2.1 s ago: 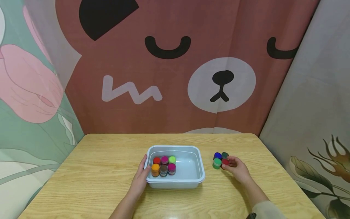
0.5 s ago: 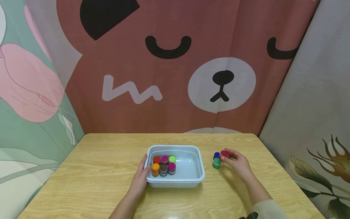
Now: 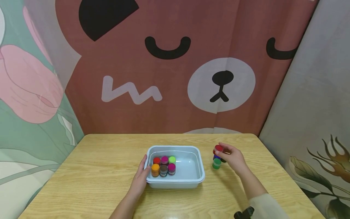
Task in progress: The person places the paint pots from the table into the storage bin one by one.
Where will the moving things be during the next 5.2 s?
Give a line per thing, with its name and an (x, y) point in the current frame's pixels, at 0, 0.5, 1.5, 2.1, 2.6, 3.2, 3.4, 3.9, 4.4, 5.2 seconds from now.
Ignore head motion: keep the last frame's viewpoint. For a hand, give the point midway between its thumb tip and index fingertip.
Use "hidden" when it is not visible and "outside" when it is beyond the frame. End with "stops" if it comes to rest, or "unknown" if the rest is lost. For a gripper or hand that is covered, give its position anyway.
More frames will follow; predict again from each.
dark red paint pot: (218, 150) (206, 146) (182, 152) (180, 157) (180, 158) (180, 159) (180, 159) (179, 163) stops
right hand: (219, 147) (207, 144) (182, 151) (179, 156) (179, 158) (179, 157) (179, 158) (178, 157) (180, 153) (195, 146)

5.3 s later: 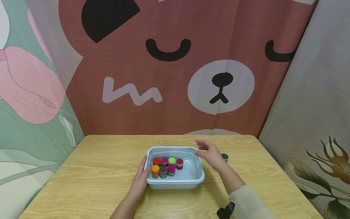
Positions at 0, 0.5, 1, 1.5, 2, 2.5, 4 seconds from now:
green paint pot: (216, 165) (216, 165) (216, 165) (216, 165) (216, 165) (216, 165) (214, 158)
right hand: (197, 147) (209, 148) (217, 155) (218, 160) (218, 162) (216, 163) (215, 156)

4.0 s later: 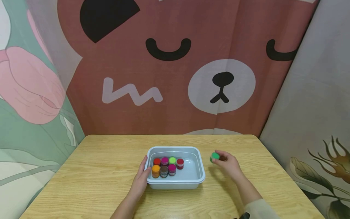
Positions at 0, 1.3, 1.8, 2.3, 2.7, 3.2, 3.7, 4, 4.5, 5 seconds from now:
green paint pot: (215, 158) (197, 150) (188, 152) (182, 158) (180, 161) (180, 164) (180, 166) (180, 166) (182, 172) (182, 172)
right hand: (215, 156) (197, 147) (187, 151) (181, 157) (180, 161) (179, 165) (179, 167) (179, 167) (179, 165) (183, 156)

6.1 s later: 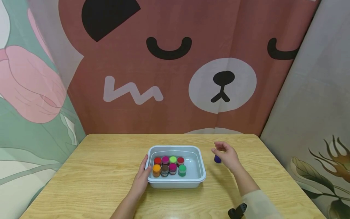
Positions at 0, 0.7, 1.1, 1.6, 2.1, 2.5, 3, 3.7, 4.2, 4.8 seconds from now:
dark green paint pot: (225, 157) (225, 157) (225, 157) (226, 157) (227, 157) (229, 154) (223, 149) (205, 148) (186, 155) (176, 164)
right hand: (215, 147) (227, 151) (229, 154) (227, 155) (228, 155) (231, 152) (225, 146) (205, 146) (186, 153) (175, 164)

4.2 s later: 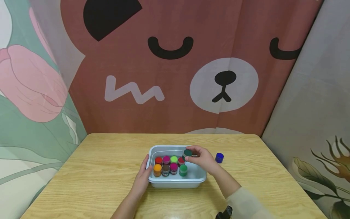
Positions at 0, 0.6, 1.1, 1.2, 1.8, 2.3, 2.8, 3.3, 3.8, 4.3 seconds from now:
dark green paint pot: (188, 155) (177, 164) (174, 170) (174, 170) (174, 171) (175, 173) stops
right hand: (187, 153) (175, 164) (172, 171) (172, 171) (172, 172) (171, 171) (173, 168) (181, 157) (197, 149) (211, 146)

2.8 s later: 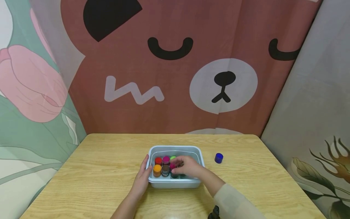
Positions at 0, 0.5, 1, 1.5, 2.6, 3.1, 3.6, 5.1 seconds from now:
blue paint pot: (219, 158) (219, 158) (219, 158) (219, 158) (219, 158) (219, 157) (219, 157) (202, 148)
right hand: (172, 168) (181, 157) (196, 149) (211, 146) (220, 154) (219, 156) (220, 155) (201, 146)

